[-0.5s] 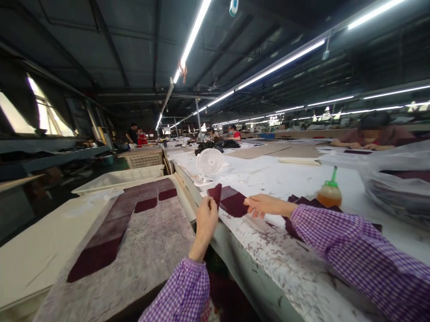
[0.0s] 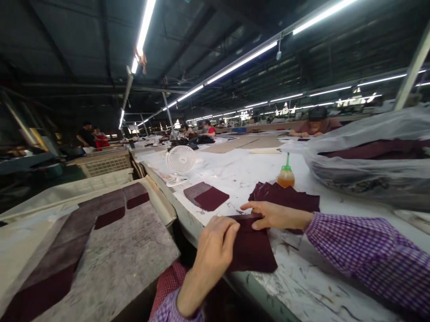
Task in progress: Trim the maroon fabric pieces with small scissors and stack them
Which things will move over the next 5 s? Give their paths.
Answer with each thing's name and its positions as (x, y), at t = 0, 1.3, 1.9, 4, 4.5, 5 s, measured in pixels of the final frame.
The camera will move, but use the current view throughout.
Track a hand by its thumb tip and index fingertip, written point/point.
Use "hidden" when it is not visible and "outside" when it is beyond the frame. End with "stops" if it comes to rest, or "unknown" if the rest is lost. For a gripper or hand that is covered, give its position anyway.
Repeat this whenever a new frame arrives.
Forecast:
maroon fabric piece: (249, 244) (261, 252) (260, 254) (271, 211) (297, 200) (297, 200)
maroon fabric piece: (206, 196) (206, 196) (206, 196) (206, 194) (217, 208) (217, 206)
small stack of maroon fabric pieces: (206, 197) (206, 197) (206, 197) (206, 195) (218, 209) (218, 210)
left hand: (238, 226)/(243, 228) (246, 223)/(252, 225) (245, 223)/(254, 228) (209, 203)/(212, 205) (226, 218)/(225, 218) (227, 221)/(228, 221)
right hand: (253, 228)/(239, 210) (265, 216)/(262, 219) (267, 224)/(263, 224) (270, 191)/(265, 194) (241, 210)/(233, 207) (245, 206)/(239, 210)

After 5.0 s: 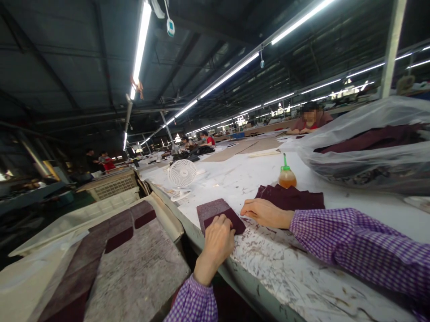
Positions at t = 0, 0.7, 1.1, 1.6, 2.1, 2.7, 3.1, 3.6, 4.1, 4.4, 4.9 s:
maroon fabric piece: (220, 216) (220, 217) (221, 219) (219, 217) (176, 220) (241, 240) (285, 282) (271, 273) (275, 268) stops
left hand: (232, 230)/(232, 230) (221, 223)/(224, 226) (222, 224)/(223, 227) (226, 224)/(223, 221) (163, 221)/(161, 217) (246, 248)/(248, 239) (238, 228)/(245, 228) (255, 234)/(253, 227) (252, 235)/(260, 234) (251, 235)/(260, 234) (250, 235)/(259, 240)
right hand: (247, 212)/(242, 217) (240, 214)/(232, 216) (238, 218)/(226, 212) (235, 229)/(223, 223) (233, 225)/(229, 224) (236, 219)/(236, 212) (268, 242)/(245, 224) (262, 240)/(246, 227) (269, 220)/(264, 224) (270, 223)/(268, 226) (270, 229)/(271, 230)

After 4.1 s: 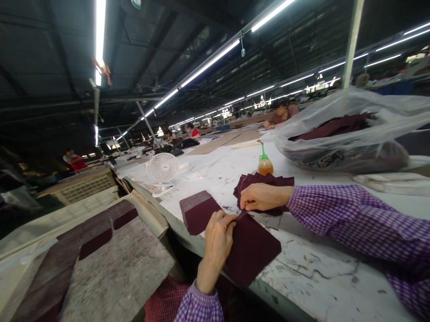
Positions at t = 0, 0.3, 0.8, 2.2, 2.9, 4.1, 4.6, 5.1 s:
maroon fabric piece: (251, 248) (252, 247) (250, 249) (242, 252) (245, 250) (265, 185) stops
maroon fabric piece: (200, 211) (200, 211) (200, 211) (200, 211) (200, 211) hidden (202, 210) (252, 248)
left hand: (232, 221)/(240, 219) (231, 221)/(239, 219) (230, 221)/(238, 225) (213, 232)/(215, 238) (213, 222)/(211, 216) unknown
right hand: (248, 206)/(243, 210) (249, 209)/(246, 211) (249, 214)/(250, 215) (247, 222)/(227, 229) (238, 233)/(229, 225) (209, 213)/(206, 208) (207, 198)/(209, 202) (245, 221)/(229, 204)

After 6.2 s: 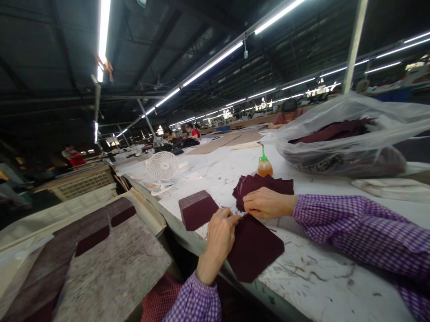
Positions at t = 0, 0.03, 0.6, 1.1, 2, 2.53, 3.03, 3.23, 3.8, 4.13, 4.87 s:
maroon fabric piece: (254, 247) (254, 247) (253, 248) (248, 250) (247, 252) (255, 203) (264, 186) stops
maroon fabric piece: (198, 209) (198, 209) (198, 209) (198, 209) (198, 209) (196, 202) (200, 208) (193, 204) (156, 214) (223, 226) (252, 251)
left hand: (236, 218)/(242, 221) (236, 219)/(242, 222) (237, 221)/(243, 223) (223, 231)/(229, 226) (205, 219)/(209, 217) (201, 212)/(205, 213) (194, 209)/(195, 211) (182, 207)/(182, 208) (153, 209)/(152, 211) (223, 231)/(225, 236) (235, 217)/(238, 216)
right hand: (251, 212)/(251, 213) (250, 212)/(251, 214) (250, 216)/(245, 221) (258, 221)/(236, 224) (235, 226)/(220, 223) (250, 188)/(244, 187) unknown

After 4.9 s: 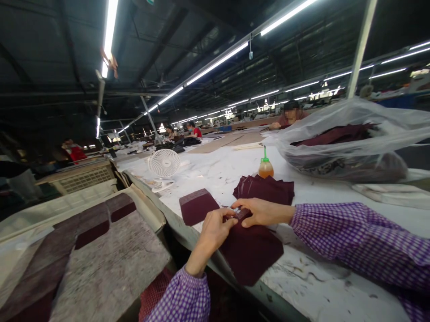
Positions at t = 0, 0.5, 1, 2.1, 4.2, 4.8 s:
maroon fabric piece: (251, 250) (254, 248) (253, 249) (244, 250) (259, 188) (259, 188)
left hand: (236, 217)/(239, 216) (236, 221)/(242, 222) (235, 220)/(243, 224) (220, 232)/(224, 232) (198, 206)/(200, 208) (196, 205)/(195, 206)
right hand: (245, 224)/(232, 208) (253, 209)/(249, 213) (249, 216)/(251, 218) (255, 218)/(236, 224) (218, 198)/(215, 202) (208, 203)/(210, 207)

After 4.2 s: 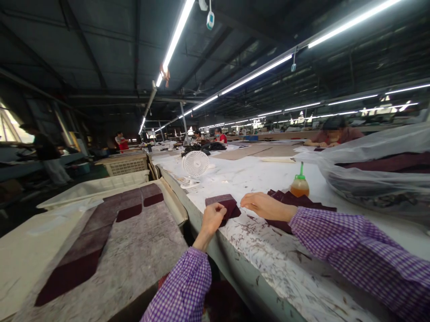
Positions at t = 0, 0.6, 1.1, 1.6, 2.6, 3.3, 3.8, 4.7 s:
maroon fabric piece: (224, 207) (223, 208) (167, 213) (243, 236) (277, 268) stops
left hand: (224, 209)/(226, 212) (222, 208)/(222, 209) (157, 206)/(154, 209) (258, 248)/(259, 254) (264, 231)/(270, 237) (265, 233)/(271, 238) (245, 235)/(248, 243) (228, 224)/(231, 226)
right hand: (246, 206)/(243, 210) (235, 209)/(236, 213) (232, 214)/(230, 212) (250, 230)/(245, 212) (284, 228)/(279, 230) (287, 233)/(273, 234) (284, 239)/(268, 242) (264, 241)/(247, 233)

